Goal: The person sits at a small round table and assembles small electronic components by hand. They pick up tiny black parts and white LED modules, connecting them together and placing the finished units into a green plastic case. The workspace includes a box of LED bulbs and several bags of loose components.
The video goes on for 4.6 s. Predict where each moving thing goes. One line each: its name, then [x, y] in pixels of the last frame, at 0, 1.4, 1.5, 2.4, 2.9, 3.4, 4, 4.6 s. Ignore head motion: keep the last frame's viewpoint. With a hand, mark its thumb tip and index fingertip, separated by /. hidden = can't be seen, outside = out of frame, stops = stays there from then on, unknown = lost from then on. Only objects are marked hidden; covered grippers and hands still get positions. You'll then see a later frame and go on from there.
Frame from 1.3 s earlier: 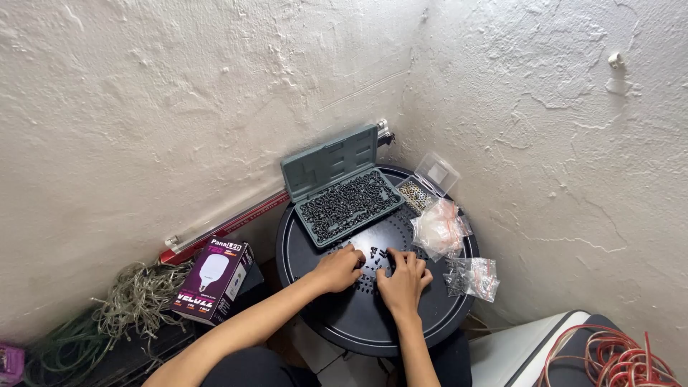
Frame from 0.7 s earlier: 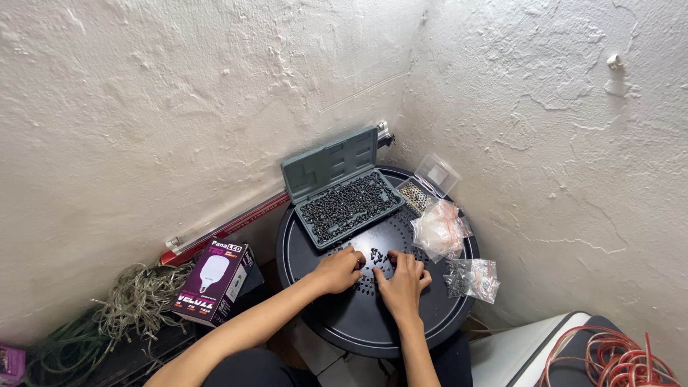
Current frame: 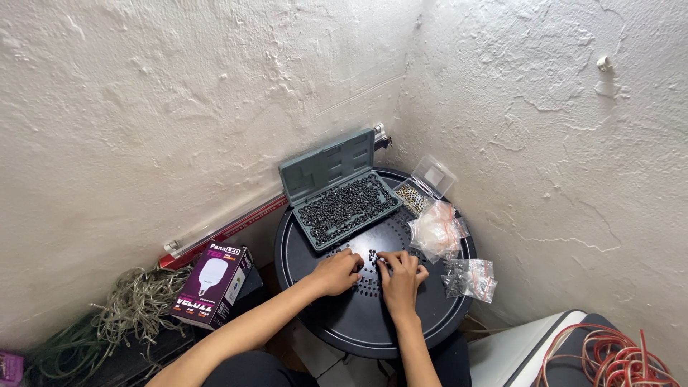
left hand: [358, 276]/[359, 265] [359, 277]/[359, 261] [360, 277]/[359, 261] [355, 270]/[361, 255] [373, 267]/[366, 252] [368, 261]/[369, 260] stops

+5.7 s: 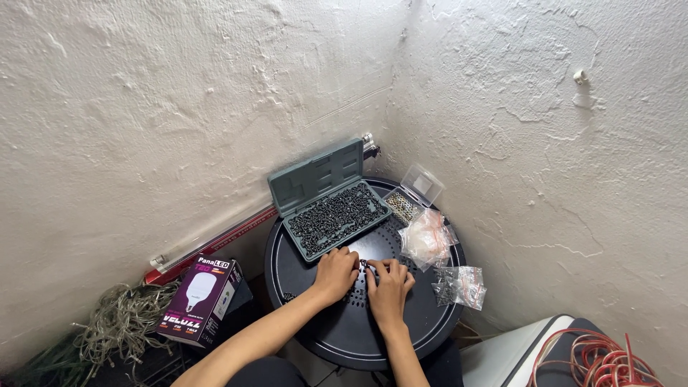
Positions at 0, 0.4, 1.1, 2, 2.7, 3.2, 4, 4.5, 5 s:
left hand: [356, 270]/[355, 267] [335, 263]/[339, 260] [318, 269]/[315, 277] [348, 252]/[346, 260] [353, 261]/[353, 268] [352, 262]/[351, 270] [353, 263]/[352, 268] [352, 264]/[352, 269] [359, 269]/[363, 269]
right hand: [368, 270]/[368, 264] [350, 280]/[350, 272] [311, 320]/[309, 314] [347, 284]/[350, 285] [380, 263]/[379, 258] [376, 269]/[378, 263] [368, 269]/[371, 259] [365, 269]/[363, 260] [377, 268]/[377, 256]

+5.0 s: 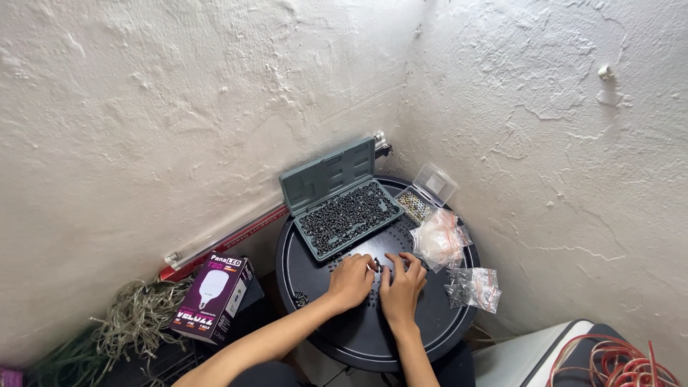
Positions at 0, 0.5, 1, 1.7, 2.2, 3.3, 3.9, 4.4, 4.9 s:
small clear zip bag: hidden hidden hidden hidden hidden [378, 261] [373, 265] [355, 239] [373, 266]
left hand: [368, 270]/[372, 269] [382, 281]/[394, 259] [381, 265]/[385, 238] [378, 281]/[386, 265] [379, 284]/[386, 275] [379, 265]/[383, 253] [364, 248]/[372, 244] [363, 245]/[357, 231] [379, 267]/[382, 265]
right hand: [386, 269]/[387, 257] [413, 281]/[417, 247] [405, 263]/[409, 248] [410, 267]/[418, 248] [409, 267]/[416, 244] [386, 268]/[382, 265] [385, 272]/[384, 272] [375, 273]/[371, 273] [381, 268]/[381, 265]

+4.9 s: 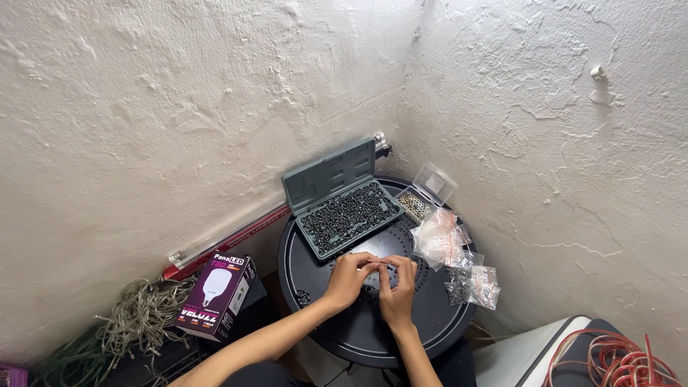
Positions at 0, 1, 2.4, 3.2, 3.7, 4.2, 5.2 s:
left hand: [380, 265]/[383, 263] [368, 256]/[368, 261] [356, 250]/[360, 246] [381, 267]/[375, 267] [376, 266]/[370, 270] [368, 263]/[365, 270] [359, 251]/[358, 242]
right hand: [382, 265]/[382, 263] [399, 262]/[394, 264] [391, 264]/[385, 266] [394, 266]/[392, 264] [378, 270]/[379, 267] [377, 275]/[371, 264] [387, 263]/[381, 262]

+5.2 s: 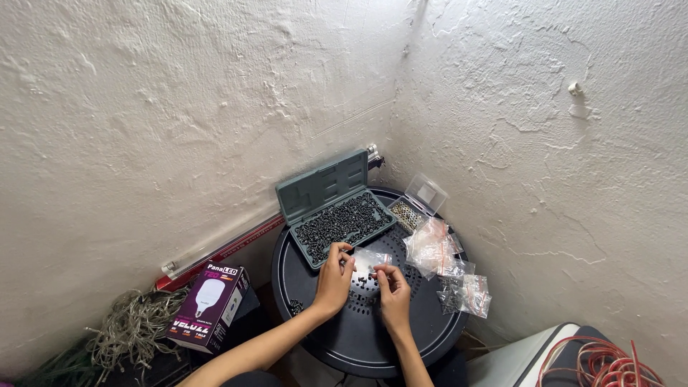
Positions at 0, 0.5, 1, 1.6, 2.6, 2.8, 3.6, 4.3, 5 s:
small clear zip bag: [370, 261] [364, 262] [362, 262] [362, 266] [355, 262] [349, 257] [357, 266] [353, 275] [353, 277]
left hand: [352, 259]/[351, 250] [344, 259]/[345, 251] [347, 265]/[353, 249] [365, 278]/[367, 254] [364, 268]/[360, 248] [355, 258]/[354, 246] [363, 273]/[359, 258] [342, 254]/[359, 256] [349, 258]/[363, 263]
right hand: [380, 272]/[374, 270] [373, 276]/[370, 271] [375, 275]/[368, 268] [372, 280]/[361, 274] [385, 274]/[386, 259] [400, 279]/[398, 265] [385, 272]/[384, 269] [383, 279]/[381, 271] [380, 278]/[380, 278]

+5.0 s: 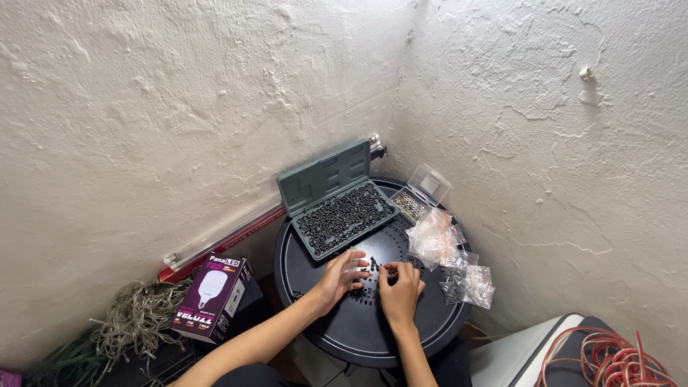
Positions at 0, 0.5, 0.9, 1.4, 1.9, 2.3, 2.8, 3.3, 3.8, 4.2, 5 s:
small clear zip bag: [355, 269] [359, 279] [351, 272] [356, 280] [357, 280] [349, 274] [346, 273] [351, 270] [364, 276] [365, 278] [351, 272]
left hand: [351, 250]/[365, 255] [363, 260]/[377, 268] [347, 250]/[366, 257] [364, 263]/[374, 269] [363, 263]/[375, 269] [348, 253]/[363, 258] [345, 252]/[357, 257] [350, 255]/[363, 260] [371, 271]/[375, 269] [371, 273]/[375, 269] [346, 253]/[361, 252]
right hand: [382, 270]/[382, 270] [387, 265]/[378, 257] [383, 274]/[386, 264] [385, 263]/[389, 259] [389, 261]/[386, 259] [377, 270]/[375, 266] [368, 275]/[369, 267] [371, 276]/[372, 271] [381, 269]/[380, 265] [379, 270]/[373, 268] [364, 279]/[365, 274]

